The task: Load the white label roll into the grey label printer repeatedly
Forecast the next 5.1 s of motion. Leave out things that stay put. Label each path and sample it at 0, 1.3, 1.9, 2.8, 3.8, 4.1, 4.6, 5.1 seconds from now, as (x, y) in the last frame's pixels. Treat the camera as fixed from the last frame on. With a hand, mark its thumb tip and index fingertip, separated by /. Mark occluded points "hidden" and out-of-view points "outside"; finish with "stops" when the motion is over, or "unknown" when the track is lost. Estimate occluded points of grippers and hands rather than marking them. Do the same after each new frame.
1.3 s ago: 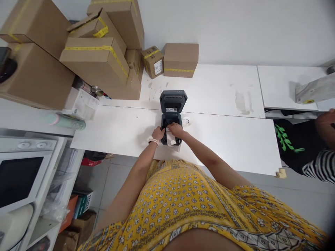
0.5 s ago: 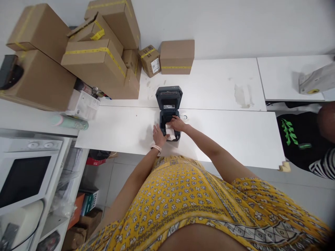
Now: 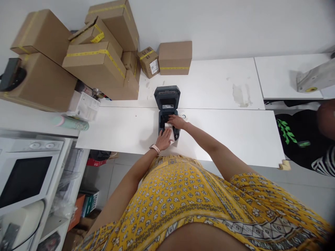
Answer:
grey label printer: (168, 111) (168, 111) (168, 111) (168, 123) stops
left hand: (170, 140)/(172, 130) (170, 145)/(172, 133) (171, 147)/(172, 134) (175, 155)/(176, 151) (170, 141)/(169, 146) (174, 145)/(171, 147) (173, 145)/(171, 147) (170, 146)/(169, 148)
right hand: (172, 124)/(167, 123) (175, 125)/(162, 122) (174, 125)/(163, 122) (172, 132)/(167, 128) (171, 129)/(168, 121) (172, 129)/(169, 121) (172, 129)/(169, 121) (168, 130)/(177, 117)

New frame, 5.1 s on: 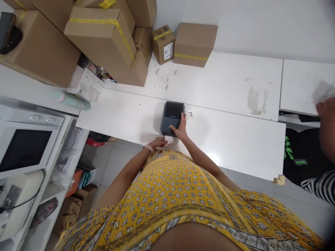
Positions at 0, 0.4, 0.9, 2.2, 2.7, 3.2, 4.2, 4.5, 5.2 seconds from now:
grey label printer: (172, 119) (172, 119) (173, 114) (174, 105) stops
small white label roll: hidden hidden (171, 123) (171, 121) (177, 130) (195, 133) (190, 129) stops
large white label roll: (189, 114) (189, 114) (189, 114) (189, 114) (189, 114) (189, 114) (194, 113) (187, 114) (172, 116)
left hand: (170, 142)/(169, 143) (159, 127)/(160, 127) (154, 111)/(162, 110) (167, 120)/(162, 121) (164, 120)/(163, 121) stops
right hand: (171, 125)/(182, 113) (170, 125)/(181, 112) (186, 109)/(187, 97) (172, 119)/(170, 119) (178, 132)/(175, 127) (194, 135)/(193, 129) (190, 116)/(195, 110) unknown

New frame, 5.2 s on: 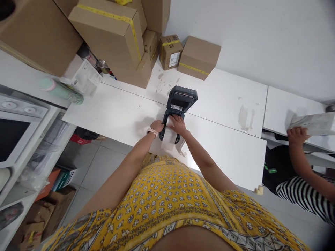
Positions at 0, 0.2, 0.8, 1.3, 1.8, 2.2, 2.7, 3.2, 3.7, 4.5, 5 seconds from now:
grey label printer: (176, 113) (175, 113) (175, 113) (176, 112) (177, 117) (174, 126) stops
large white label roll: (172, 123) (173, 122) (173, 123) (173, 123) (173, 123) (170, 133) hidden hidden hidden hidden hidden
left hand: (164, 125)/(162, 127) (163, 125)/(162, 126) (163, 124)/(161, 125) (166, 132)/(162, 131) (169, 145)/(164, 146) (168, 148)/(165, 148) (155, 135)/(152, 131) (174, 129)/(171, 118) (174, 129)/(170, 118) (169, 148)/(167, 148) (169, 149)/(164, 150)
right hand: (169, 126)/(170, 117) (166, 138)/(166, 129) (164, 148)/(163, 138) (165, 153)/(163, 141) (194, 91)/(193, 81) (180, 128)/(176, 121) (170, 143)/(171, 133) stops

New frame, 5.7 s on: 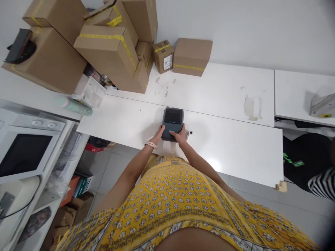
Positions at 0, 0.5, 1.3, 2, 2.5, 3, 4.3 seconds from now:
grey label printer: (173, 124) (173, 125) (174, 122) (174, 114) (173, 118) (173, 111) (173, 113)
large white label roll: hidden hidden (172, 131) (172, 121) (172, 126) (172, 122) (210, 113)
left hand: (166, 124)/(167, 125) (164, 123)/(167, 124) (153, 111)/(159, 113) (165, 125)/(163, 128) stops
right hand: (172, 130)/(183, 121) (178, 127)/(184, 122) (190, 116)/(184, 112) (173, 124)/(171, 115) (168, 123)/(168, 120) (169, 113)/(171, 112) (205, 116)/(212, 107)

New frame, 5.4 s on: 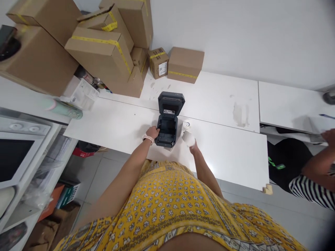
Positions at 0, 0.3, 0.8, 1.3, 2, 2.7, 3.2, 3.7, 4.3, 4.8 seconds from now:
grey label printer: (169, 119) (168, 118) (164, 117) (165, 117) (168, 119) (166, 128) stops
small white label roll: (187, 138) (167, 128) (167, 130) (165, 130) (167, 130) hidden hidden hidden hidden hidden
left hand: (159, 129)/(157, 131) (159, 129)/(157, 131) (160, 129)/(158, 131) (161, 129)/(158, 132) (165, 140)/(159, 139) (166, 147)/(162, 146) (158, 142)/(154, 137) (164, 136)/(162, 132) (164, 151)/(161, 149) (169, 149)/(167, 149)
right hand: (184, 135)/(183, 132) (167, 129)/(167, 125) (165, 129)/(166, 127) (164, 151)/(161, 144) (179, 113)/(180, 105) (169, 141)/(166, 133) (168, 146)/(165, 138) (167, 147)/(165, 139) (168, 147)/(167, 138) (169, 145)/(168, 137)

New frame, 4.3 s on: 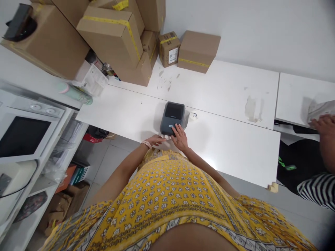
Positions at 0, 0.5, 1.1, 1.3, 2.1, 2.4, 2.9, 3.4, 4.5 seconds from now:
grey label printer: (172, 119) (172, 120) (172, 119) (172, 120) (174, 112) (174, 108) (176, 107) (176, 107) (173, 109)
small white label roll: hidden hidden hidden hidden (172, 120) (172, 120) (172, 120) (172, 122) (189, 130)
left hand: (168, 140)/(165, 139) (173, 138)/(171, 139) (157, 131)/(157, 132) (159, 122)/(163, 123) (163, 123)/(162, 121) (164, 125)/(164, 124) (168, 120)/(164, 120) (165, 120)/(164, 120) (164, 118)/(162, 119)
right hand: (172, 136)/(172, 127) (174, 134)/(173, 126) (170, 131)/(170, 128) (174, 135)/(176, 127) (187, 94)/(196, 83) (190, 81)/(200, 72) (177, 113)/(173, 110) (171, 120)/(170, 119) (188, 130)/(190, 127)

